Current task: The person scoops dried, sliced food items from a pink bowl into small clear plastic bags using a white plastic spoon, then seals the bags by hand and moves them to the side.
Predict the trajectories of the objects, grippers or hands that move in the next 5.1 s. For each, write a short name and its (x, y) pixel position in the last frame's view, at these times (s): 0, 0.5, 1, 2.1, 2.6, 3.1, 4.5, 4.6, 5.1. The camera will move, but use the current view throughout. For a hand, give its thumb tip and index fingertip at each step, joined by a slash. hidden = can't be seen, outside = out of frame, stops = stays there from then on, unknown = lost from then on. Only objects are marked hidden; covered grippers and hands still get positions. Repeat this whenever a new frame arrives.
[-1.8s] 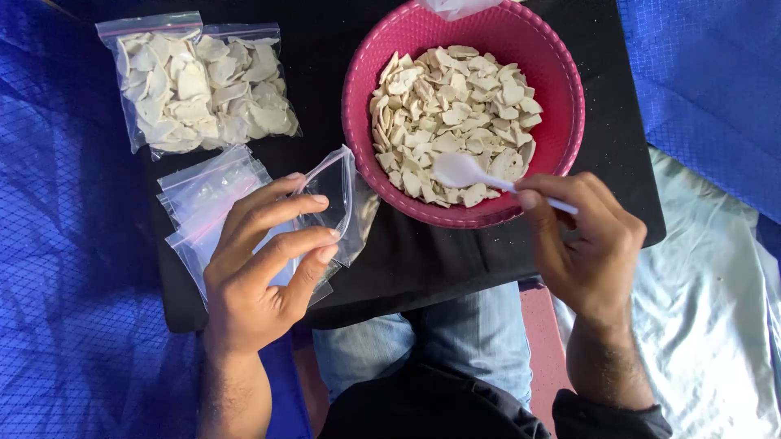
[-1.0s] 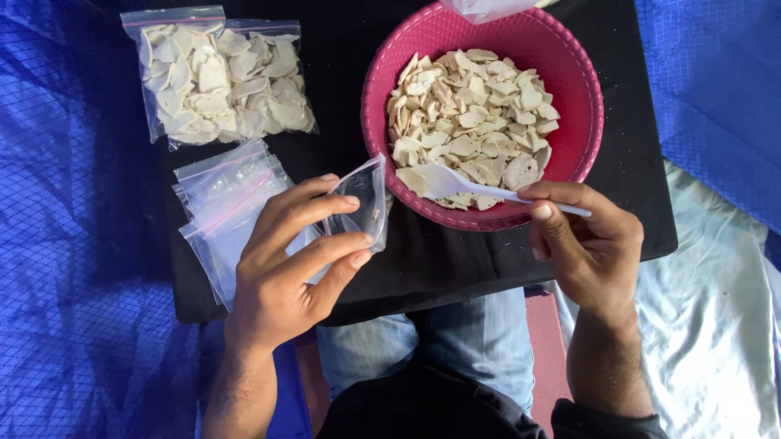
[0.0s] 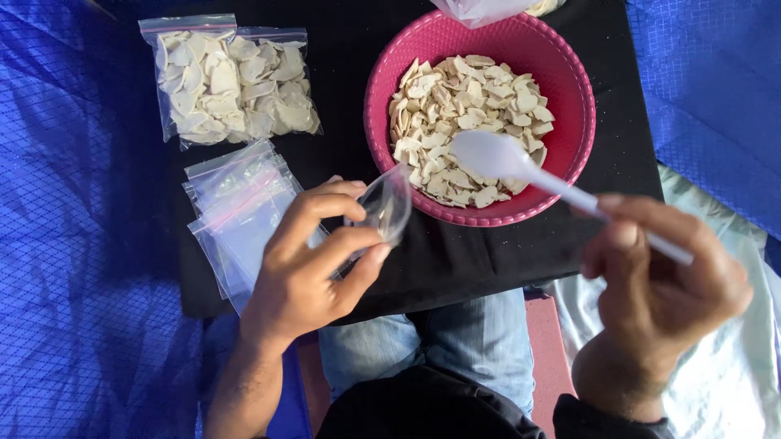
white plastic spoon: (552, 184) (512, 163) (499, 167) (573, 212) (527, 247) (527, 247) (538, 140) (582, 128) (527, 130)
small clear zip bag with a few slices: (381, 211) (378, 211) (378, 210) (375, 263) (399, 260) (398, 269) (381, 172) stops
left hand: (383, 245)/(377, 241) (345, 211)/(352, 209) (351, 217)/(361, 212) (321, 260)/(329, 256) (317, 270)/(317, 256) (355, 296)/(352, 278) (364, 169)/(366, 163) (361, 167)/(362, 162) (350, 164)/(363, 167)
right hand: (621, 223)/(611, 203) (544, 171)/(541, 165) (538, 173)/(527, 170) (622, 279)/(595, 251) (428, 327)/(444, 288) (460, 309)/(472, 290) (571, 150)/(555, 161) (612, 126)/(600, 148) (561, 137)/(540, 143)

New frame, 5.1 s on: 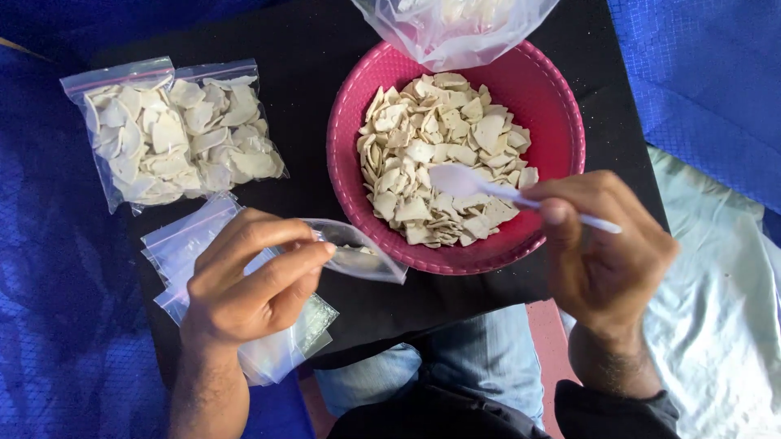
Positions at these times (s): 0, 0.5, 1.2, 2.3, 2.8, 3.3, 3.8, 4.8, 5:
white plastic spoon: (510, 195) (476, 150) (441, 182) (449, 188) (406, 199) (442, 233) (477, 237) (493, 208) (482, 196)
small clear zip bag with a few slices: (351, 251) (319, 260) (314, 258) (315, 253) (322, 252) (328, 242) (332, 241) (327, 248) (336, 247)
left hand: (312, 244)/(327, 247) (356, 324)/(316, 271) (357, 325)/(313, 258) (360, 309)/(304, 277) (363, 305)/(307, 287) (369, 297)/(312, 279) (372, 298)/(305, 276) (317, 280)/(313, 273) (329, 284)/(324, 277)
right hand: (551, 202)/(527, 198) (511, 151)/(501, 144) (477, 181)/(466, 172) (483, 190)/(476, 180) (440, 210)/(434, 196) (488, 245)/(472, 230) (564, 263)/(538, 234) (530, 213)/(522, 206) (516, 198)/(509, 195)

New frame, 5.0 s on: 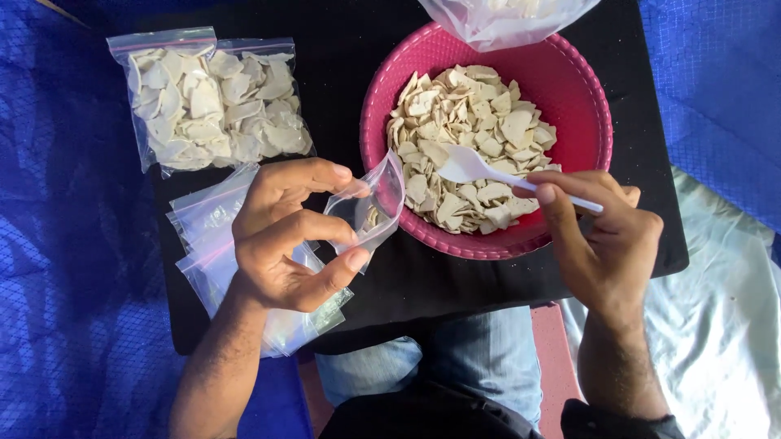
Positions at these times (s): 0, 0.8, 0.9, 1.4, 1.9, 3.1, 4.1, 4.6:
white plastic spoon: (509, 179) (455, 176) (450, 171) (508, 217) (490, 200) (484, 208) (502, 177) (470, 194)
small clear zip bag with a few slices: (369, 211) (357, 194) (355, 192) (363, 200) (339, 178) (354, 185) (355, 195) (363, 189)
left hand: (360, 244)/(354, 239) (377, 246)/(371, 228) (377, 244)/(369, 226) (388, 247)/(381, 229) (365, 238)/(342, 226) (382, 243)/(359, 227) (369, 254)/(361, 220) (366, 245)/(359, 228)
right hand: (542, 184)/(534, 182) (483, 189)/(481, 173) (476, 187)/(474, 168) (592, 259)/(582, 224) (521, 205)/(517, 206) (529, 214)/(522, 208) (534, 182)/(527, 183) (505, 199)/(498, 196)

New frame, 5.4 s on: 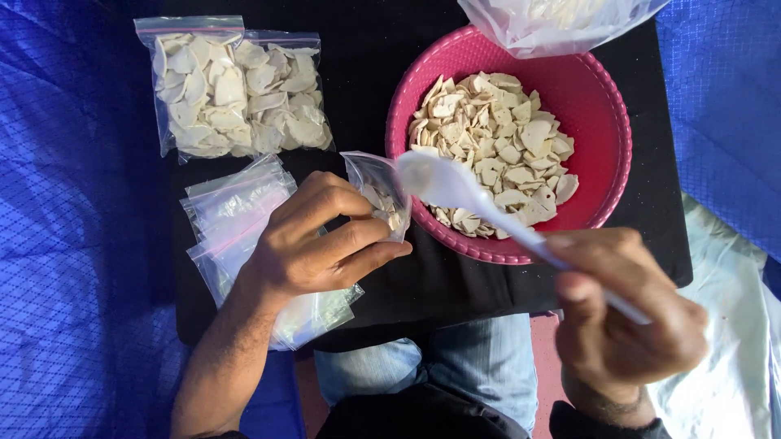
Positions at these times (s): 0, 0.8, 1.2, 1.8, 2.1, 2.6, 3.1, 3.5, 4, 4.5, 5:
white plastic spoon: (505, 223) (494, 196) (490, 186) (528, 195) (496, 184) (489, 187) (484, 195) (490, 218) (498, 221) (529, 209) (540, 200)
small clear zip bag with a few slices: (379, 195) (366, 185) (373, 185) (366, 186) (359, 180) (356, 196) (359, 192) (361, 192) (364, 194) (370, 207) (375, 207)
left hand: (412, 244)/(384, 230) (406, 242)/(369, 226) (410, 244)/(373, 228) (421, 255)/(378, 214) (356, 220)/(352, 213) (356, 175)/(348, 174) (361, 178)/(356, 185) (364, 179)/(357, 183) (368, 179)/(362, 183) (391, 211)/(383, 207) (388, 218)/(374, 209)
right hand: (565, 278)/(563, 245) (523, 203)/(515, 197) (537, 192)/(522, 183) (579, 242)/(570, 216) (526, 197)/(520, 192) (519, 202)/(513, 199) (520, 211)/(511, 207) (520, 239)/(513, 238) (540, 239)/(532, 231) (605, 227)/(580, 215) (592, 217)/(578, 215)

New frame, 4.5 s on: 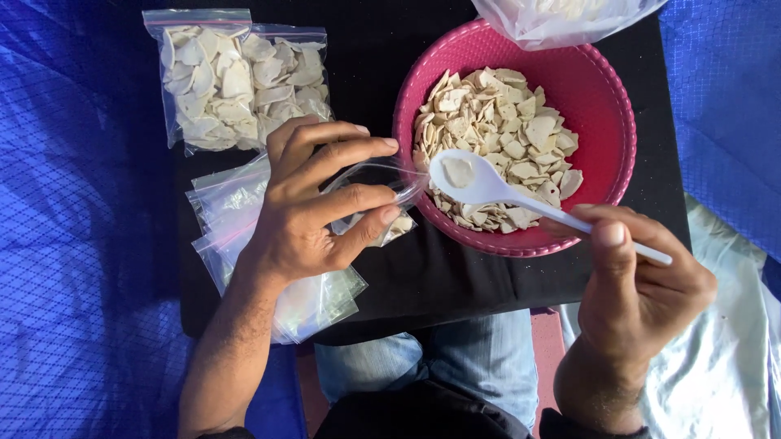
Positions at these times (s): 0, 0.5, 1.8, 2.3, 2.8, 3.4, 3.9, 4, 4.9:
white plastic spoon: (535, 205) (551, 196) (484, 213) (485, 189) (465, 173) (496, 201) (486, 216) (518, 209) (469, 203)
small clear zip bag with a few slices: (377, 201) (382, 201) (395, 198) (396, 197) (393, 196) (398, 203) (402, 211) (396, 205) (378, 201)
left hand: (398, 205)/(390, 202) (396, 212)/(381, 203) (384, 201)/(373, 195) (377, 199)/(368, 199) (379, 198)/(369, 199) (390, 212)/(393, 203) (399, 223)/(397, 212) (395, 220)/(398, 209) (374, 209)/(368, 219)
right hand: (610, 223)/(584, 212) (598, 213)/(583, 211) (513, 235)/(511, 230) (520, 205)/(513, 199) (493, 188)/(487, 182) (549, 213)/(534, 202) (537, 266)/(538, 246) (574, 255)/(567, 232) (488, 229)/(487, 215)

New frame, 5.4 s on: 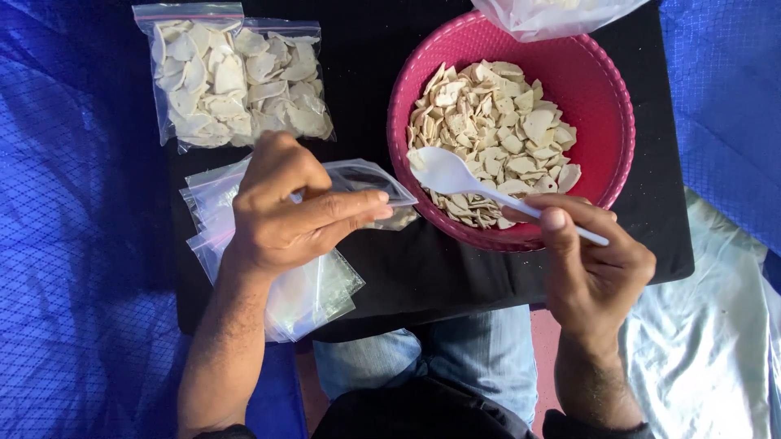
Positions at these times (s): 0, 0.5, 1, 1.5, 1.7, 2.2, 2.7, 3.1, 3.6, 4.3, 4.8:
white plastic spoon: (498, 196) (530, 202) (469, 192) (475, 177) stops
small clear zip bag with a few slices: (369, 194) (384, 191) (323, 149) (377, 264) (375, 234) (310, 218) (314, 204) (332, 193) (353, 228) (367, 195) (345, 225)
left hand: (387, 206)/(382, 193) (402, 211)/(370, 195) (296, 172)/(289, 149) (298, 317)/(340, 199) (258, 314)/(297, 202) (356, 299)/(340, 248) (351, 289)/(337, 239) (346, 271)/(339, 236) (346, 273)/(335, 243) (342, 266)/(341, 238) (345, 273)/(334, 242)
right hand: (552, 208)/(534, 200) (586, 260)/(583, 235) (478, 280)/(504, 234) (411, 339)/(414, 298) (392, 325)/(399, 302) (368, 274)/(365, 270) (374, 253)/(369, 237) (373, 253)/(369, 247) (363, 267)/(368, 256) (363, 262)/(365, 236) (362, 278)/(375, 248)

